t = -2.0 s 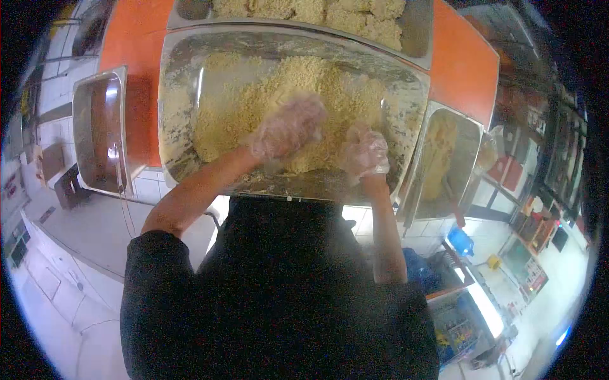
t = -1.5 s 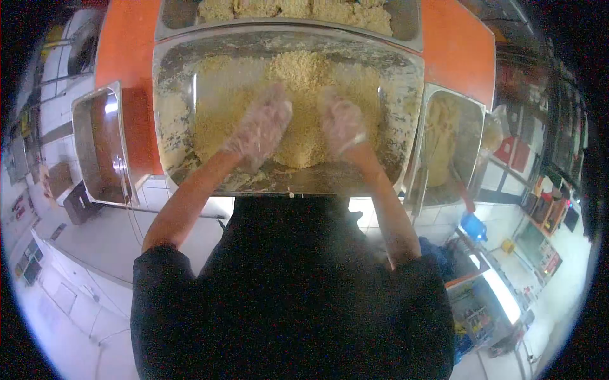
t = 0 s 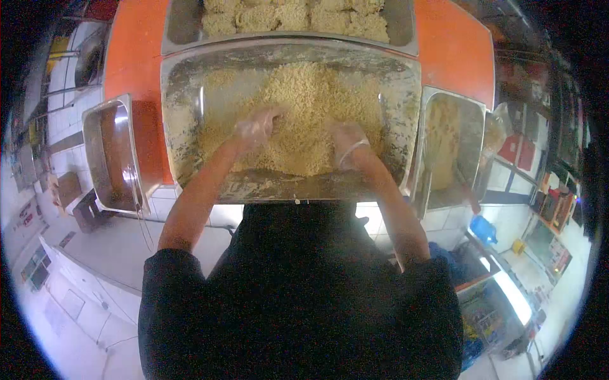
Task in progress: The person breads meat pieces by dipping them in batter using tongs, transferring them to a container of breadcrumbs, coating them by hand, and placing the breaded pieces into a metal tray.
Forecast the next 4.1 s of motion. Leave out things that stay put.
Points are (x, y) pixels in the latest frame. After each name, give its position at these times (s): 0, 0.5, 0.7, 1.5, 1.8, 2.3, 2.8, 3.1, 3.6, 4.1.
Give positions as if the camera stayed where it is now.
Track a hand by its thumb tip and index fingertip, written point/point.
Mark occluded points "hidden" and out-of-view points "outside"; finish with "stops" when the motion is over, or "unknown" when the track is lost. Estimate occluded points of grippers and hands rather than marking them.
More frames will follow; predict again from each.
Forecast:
left hand: (271, 125)/(281, 111) (278, 119)/(288, 104) (275, 150)/(282, 132) (258, 140)/(261, 125) (291, 105)/(299, 89) (323, 144)/(336, 129) (328, 131)/(337, 112) (327, 126)/(337, 109) (327, 121)/(334, 106) (334, 119)/(341, 106)
right hand: (334, 139)/(329, 128) (336, 125)/(335, 103) (339, 137)/(339, 120) (348, 131)/(349, 119) (325, 108)/(324, 95) (365, 127)/(366, 115) (348, 129)/(354, 110) (285, 121)/(278, 98) (281, 127)/(278, 98) (288, 118)/(288, 97)

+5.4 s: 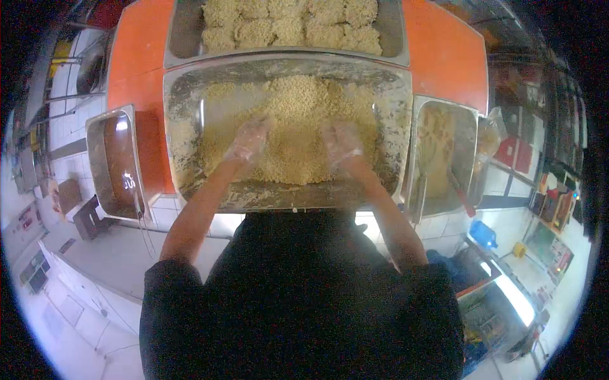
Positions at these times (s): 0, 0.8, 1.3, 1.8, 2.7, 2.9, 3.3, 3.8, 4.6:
breaded meat piece: hidden hidden (275, 140) (289, 129) hidden hidden hidden hidden (286, 130)
heap of breadcrumbs: (297, 131) (295, 129) (288, 128) (295, 130) (294, 125) (289, 118) (291, 116) (288, 126) (290, 126)
left hand: (269, 137)/(270, 119) (283, 135)/(288, 128) (241, 139)/(247, 123) (261, 177)/(272, 164) (272, 146)/(275, 125) (318, 132)/(325, 112) (307, 121)/(317, 103) (302, 122)/(311, 101) (239, 181)/(234, 167)
right hand: (325, 132)/(328, 132) (310, 140)/(320, 137) (302, 157)/(306, 135) (334, 170)/(333, 159) (319, 148)/(320, 123) (299, 121)/(303, 99) (268, 125)/(263, 109) (271, 119)/(270, 105) (295, 121)/(296, 117)

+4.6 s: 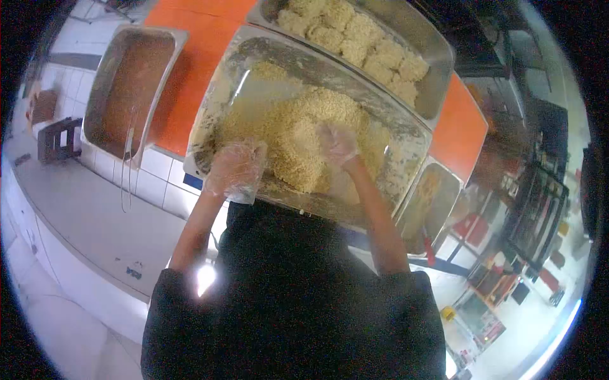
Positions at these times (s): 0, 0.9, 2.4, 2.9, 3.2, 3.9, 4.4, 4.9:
metal whisk: (402, 224) (402, 224) (402, 224) (402, 224) (402, 224) (412, 218) (404, 226) (412, 217)
red-handled metal tongs: (427, 243) (427, 243) (427, 243) (427, 243) (427, 243) (432, 238) (447, 253) (436, 256)
breaded meat piece: (307, 136) (310, 131) (339, 5) (341, 13) (341, 13) hidden hidden hidden
left hand: (255, 165)/(254, 149) (246, 160)/(243, 143) (248, 164)/(243, 143) (242, 173)/(243, 147) (282, 174)/(289, 156) (409, 240)/(406, 236) (412, 241)/(409, 231) (415, 238)/(411, 233)
right hand: (321, 132)/(321, 129) (310, 146)/(320, 129) (340, 2)/(336, 7) (367, 76)/(368, 62) (336, 181)/(343, 168) (430, 247)/(433, 243) (443, 263)/(444, 261) (435, 267)/(438, 265)

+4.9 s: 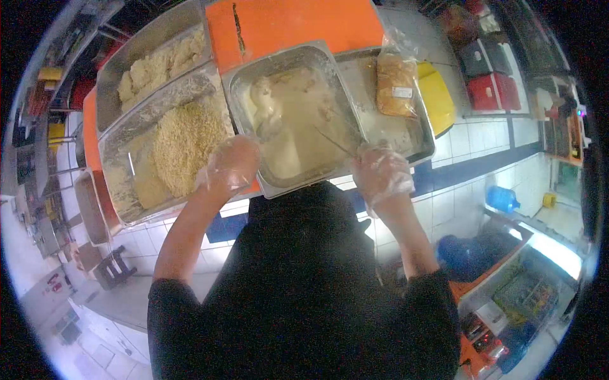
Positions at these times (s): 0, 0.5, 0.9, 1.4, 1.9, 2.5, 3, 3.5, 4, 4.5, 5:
metal whisk: (259, 136) (274, 111) (255, 123) (246, 130) (251, 145) (258, 157) (262, 169) (270, 169) (275, 162) (280, 155) (296, 151)
red-handled metal tongs: (347, 147) (340, 138) (327, 144) (318, 105) (312, 89) (313, 100) (342, 91) (249, 85) (178, 143) (362, 106) (343, 136)
battered meat piece: hidden hidden hidden hidden hidden (298, 91) (319, 68) (233, 84) (171, 155) stops
left hand: (250, 156)/(248, 155) (264, 126)/(264, 123) (240, 146)/(239, 143) (232, 168)/(227, 165) (235, 183)/(232, 175) (240, 196)/(241, 186) (247, 195)/(247, 194) (256, 195)/(253, 196) (256, 204)/(250, 197) (278, 189)/(275, 181) (306, 179)/(300, 183)
right hand: (358, 163)/(372, 156) (356, 151)/(367, 142) (345, 159)/(350, 149) (336, 115)/(343, 112) (325, 104)/(328, 101) (337, 126)/(328, 116) (363, 121)/(358, 110) (299, 104)/(277, 95) (196, 146)/(188, 141) (384, 138)/(386, 127) (362, 143)/(368, 143)

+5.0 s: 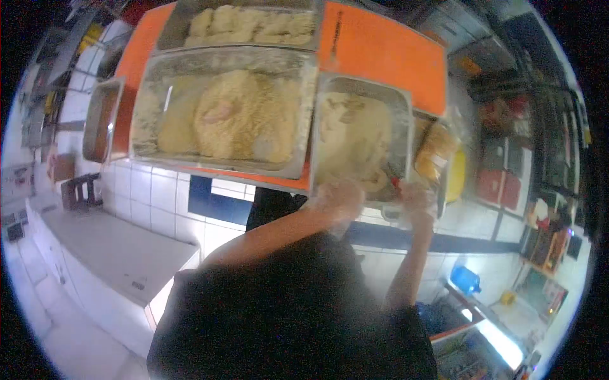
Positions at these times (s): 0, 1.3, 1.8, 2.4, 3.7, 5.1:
metal whisk: (352, 171) (331, 150) stops
heap of breadcrumbs: (235, 114) (229, 115) (219, 105) (226, 113) (222, 115) (229, 117)
left hand: (356, 199)/(347, 199) (185, 130)/(195, 119) (218, 112)/(226, 97) (233, 105)/(241, 90) (201, 89)/(207, 76) (208, 92)/(211, 79)
right hand: (406, 190)/(408, 191) (239, 155)/(244, 153) (221, 96)/(231, 87) (209, 93)/(217, 79) (232, 99)/(243, 88) (245, 94)/(246, 85)

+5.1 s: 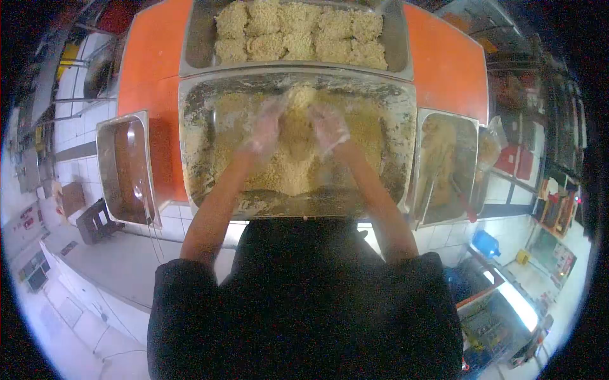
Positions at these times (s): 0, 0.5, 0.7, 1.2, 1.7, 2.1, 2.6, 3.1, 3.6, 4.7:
left hand: (278, 120)/(278, 101) (301, 131)/(304, 122) (290, 134)/(288, 122) (277, 178)/(284, 162) (283, 177)/(287, 154) (284, 149)/(290, 127) (278, 157)/(279, 136) (254, 129)/(253, 117) (251, 152)/(250, 146) (265, 123)/(262, 108)
right hand: (318, 115)/(316, 102) (303, 164)/(326, 141) (315, 146)/(326, 115) (307, 185)/(307, 184) (313, 157)/(309, 137) (312, 149)/(327, 139) (321, 131)/(332, 122) (287, 139)/(292, 128) (332, 141)/(336, 129) (316, 123)/(316, 110)

